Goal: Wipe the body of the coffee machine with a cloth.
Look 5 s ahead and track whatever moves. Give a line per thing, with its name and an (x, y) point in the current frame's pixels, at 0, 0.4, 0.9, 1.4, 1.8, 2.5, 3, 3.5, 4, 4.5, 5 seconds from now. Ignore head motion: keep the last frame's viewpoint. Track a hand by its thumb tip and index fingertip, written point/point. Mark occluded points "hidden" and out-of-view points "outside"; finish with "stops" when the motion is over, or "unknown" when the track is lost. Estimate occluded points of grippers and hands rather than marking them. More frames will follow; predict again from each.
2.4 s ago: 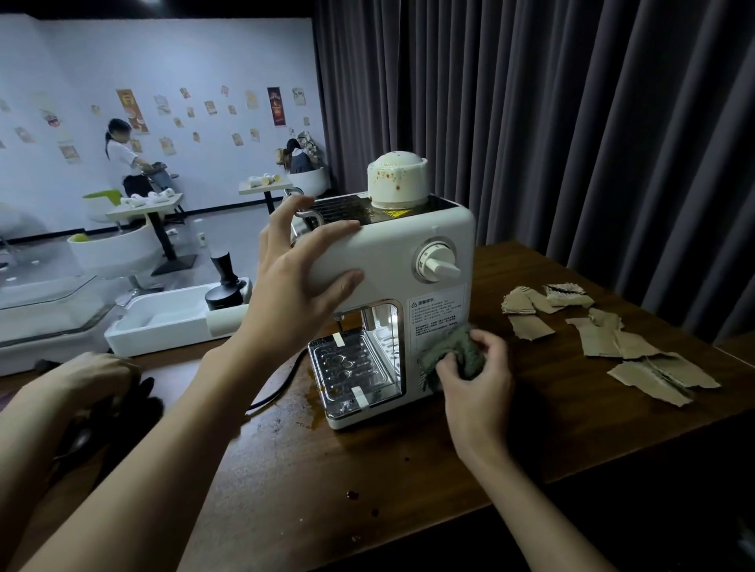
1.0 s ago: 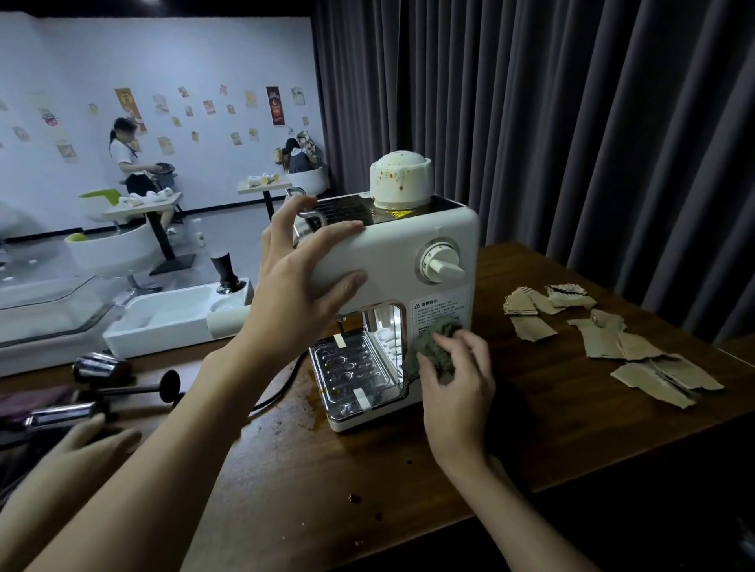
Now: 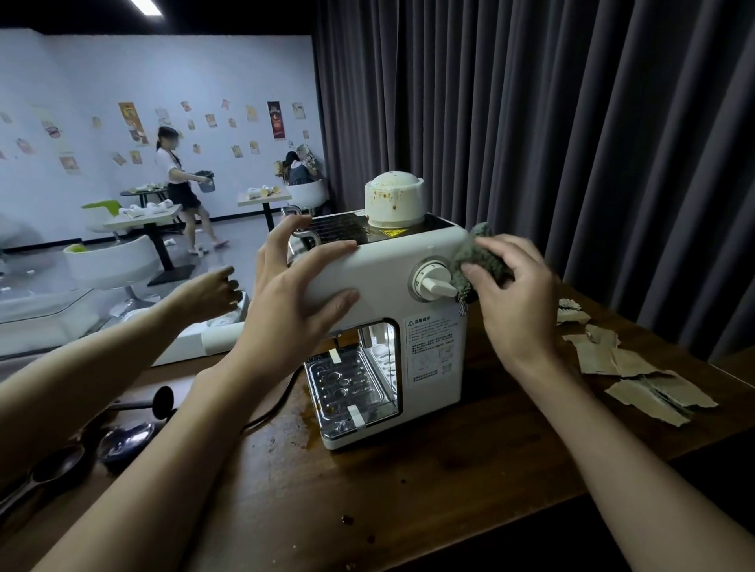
green cloth: (478, 264) (430, 246) (410, 252) (386, 277) (358, 286) (314, 294) (354, 321) (422, 335) (419, 384) (416, 365) (471, 291)
left hand: (355, 294)/(353, 251) (356, 294)/(353, 249) (330, 288)/(335, 254) (308, 310)/(336, 257) (277, 256)/(299, 217) (278, 271)/(302, 221) (307, 283)/(304, 224) (314, 287)/(305, 223) (315, 293)/(307, 222) (335, 267)/(306, 223) (359, 240)/(328, 236)
right hand: (467, 264)/(479, 235) (422, 264)/(422, 227) (420, 290)/(404, 252) (384, 307)/(386, 270) (356, 299)/(360, 266) (319, 312)/(309, 275) (368, 342)/(351, 313) (425, 354)/(421, 323) (407, 404)/(408, 391) (408, 378)/(414, 340) (460, 301)/(463, 264)

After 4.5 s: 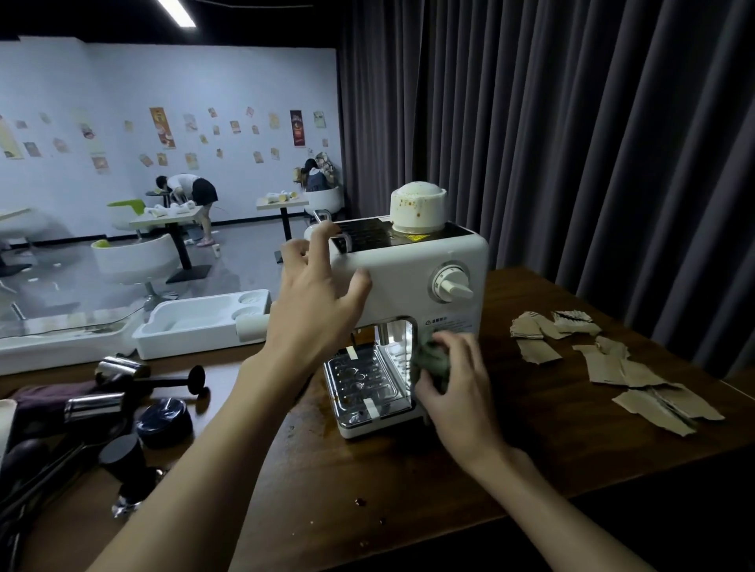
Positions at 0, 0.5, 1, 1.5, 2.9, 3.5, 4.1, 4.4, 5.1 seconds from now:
white coffee machine: (402, 318) (403, 318) (401, 315) (398, 315) (411, 317) (395, 328) (374, 327) (371, 329) (365, 328)
green cloth: (432, 361) (486, 294) (486, 303) (473, 304) (484, 254) (477, 280) (446, 268) (443, 270) (394, 273)
left hand: (363, 265)/(338, 225) (386, 242)/(357, 237) (370, 242)/(350, 242) (378, 254)/(358, 244) (437, 289)/(388, 257) (351, 294)/(341, 246) (328, 298)/(321, 259) (327, 293)/(323, 254) (319, 289)/(322, 258)
right hand: (423, 373)/(431, 338) (475, 303)/(479, 269) (476, 309)/(478, 273) (460, 315)/(459, 278) (479, 253)/(467, 229) (471, 282)/(459, 248) (439, 270)/(442, 230) (438, 270)/(455, 249) (396, 279)/(400, 261)

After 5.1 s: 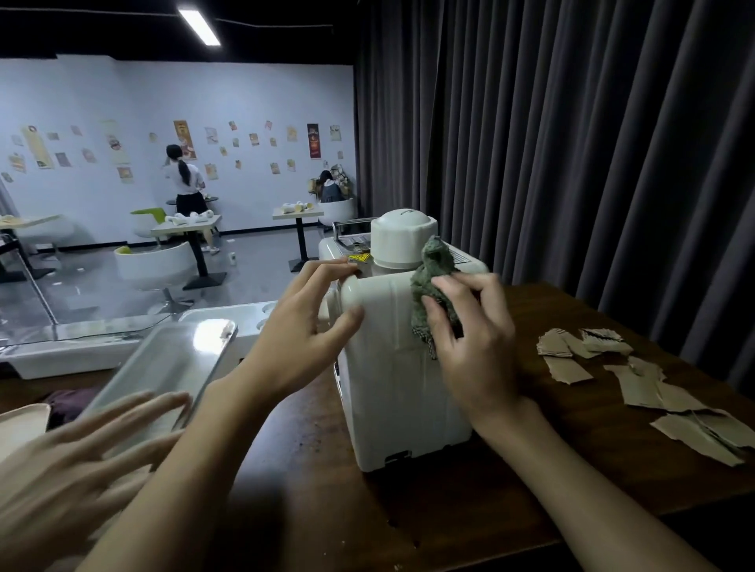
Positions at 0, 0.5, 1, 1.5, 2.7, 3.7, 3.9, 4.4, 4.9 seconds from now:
white coffee machine: (405, 344) (404, 345) (415, 344) (418, 344) (420, 343) (537, 333) stops
green cloth: (434, 289) (428, 289) (451, 284) (411, 296) (459, 284) (585, 274) (600, 278) (597, 286) (547, 291)
left hand: (361, 304)/(362, 273) (382, 301)/(382, 276) (377, 284)/(392, 266) (367, 283)/(383, 272) (388, 293)/(391, 269) (516, 278)/(501, 250) (512, 279)/(499, 255) (501, 276)/(503, 259) (506, 277)/(502, 257)
right hand: (436, 295)/(441, 277) (420, 302)/(435, 276) (437, 300)/(453, 270) (409, 310)/(414, 279) (440, 301)/(452, 266) (563, 293)/(580, 250) (586, 297)/(600, 264) (587, 300)/(605, 271) (531, 311)/(554, 275)

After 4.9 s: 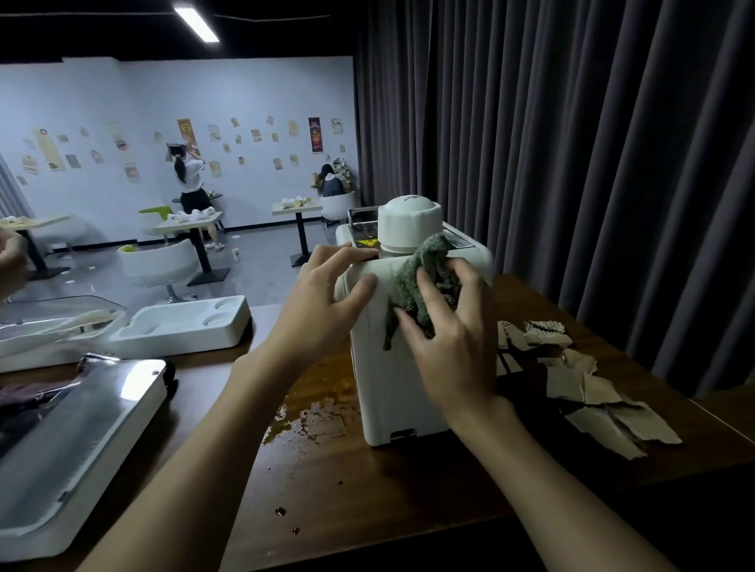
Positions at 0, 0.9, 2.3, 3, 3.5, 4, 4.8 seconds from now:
white coffee machine: (413, 326) (409, 326) (401, 325) stops
green cloth: (422, 285) (465, 292) (450, 325) (446, 334) (401, 350) (371, 370) (442, 386)
left hand: (374, 272)/(379, 253) (361, 267)/(376, 251) (370, 287)/(370, 262) stops
right hand: (406, 306)/(428, 269) (448, 300)/(474, 284) (446, 321)/(459, 311) (427, 324)/(460, 313) (391, 357)/(403, 332) (358, 376)/(370, 351) (432, 389)/(443, 370)

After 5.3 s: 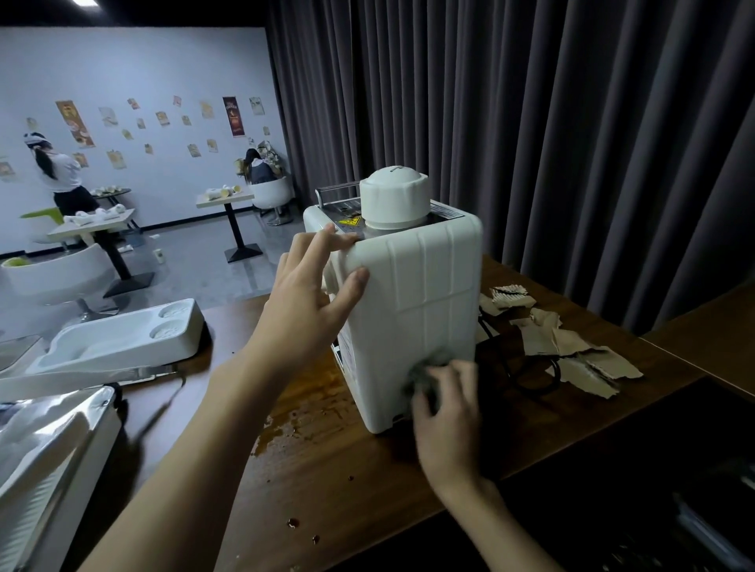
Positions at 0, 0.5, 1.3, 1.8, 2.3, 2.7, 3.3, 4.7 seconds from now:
green cloth: (426, 380) (433, 393) (387, 423) (406, 410) (398, 412) (423, 399) (433, 415) (450, 384)
left hand: (368, 270)/(359, 248) (367, 272)/(359, 251) (367, 268)/(359, 243) (387, 387)/(386, 379) (377, 397)/(382, 404) (412, 406)/(401, 387) (423, 422)/(415, 382) (356, 331)/(356, 228)
right hand: (416, 388)/(422, 374) (428, 388)/(438, 377) (389, 414)/(398, 403) (411, 407)/(411, 373) (417, 403)/(418, 374) (427, 389)/(420, 368) (433, 389)/(421, 355) (434, 391)/(465, 370)

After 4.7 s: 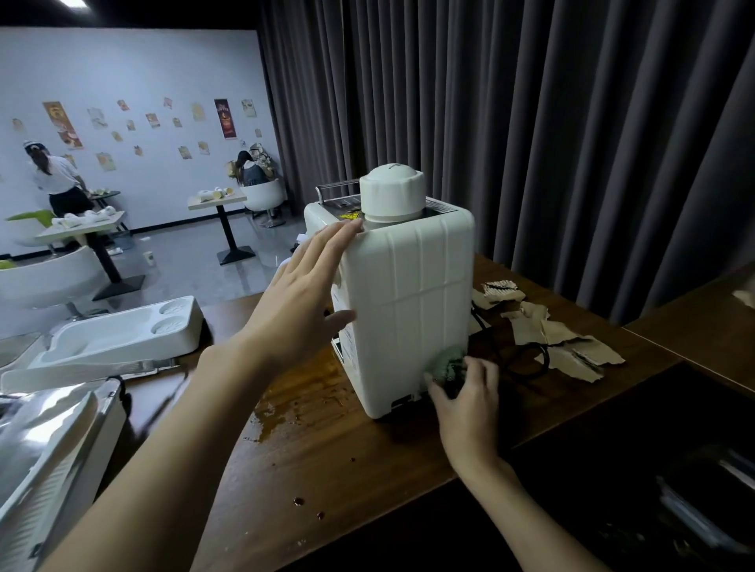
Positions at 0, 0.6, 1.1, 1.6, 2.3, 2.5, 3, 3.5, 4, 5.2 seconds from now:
green cloth: (446, 370) (396, 400) (413, 389) (438, 358) (437, 355) (466, 348) (424, 359) (428, 346) (420, 342) (459, 278)
left hand: (358, 319)/(357, 222) (358, 319)/(361, 230) (359, 318)/(362, 230) (358, 318)/(363, 230) (358, 318)/(363, 229) (359, 318)/(362, 230) (360, 318)/(361, 230) (359, 318)/(360, 230) (358, 319)/(362, 231) (365, 304)/(364, 231)
right hand: (431, 377)/(459, 357) (394, 414)/(405, 382) (404, 401)/(410, 383) (428, 359)/(446, 345) (430, 356)/(438, 344) (460, 347)/(468, 336) (419, 360)/(427, 342) (427, 346)/(437, 325) (414, 339)/(426, 323) (460, 270)/(471, 252)

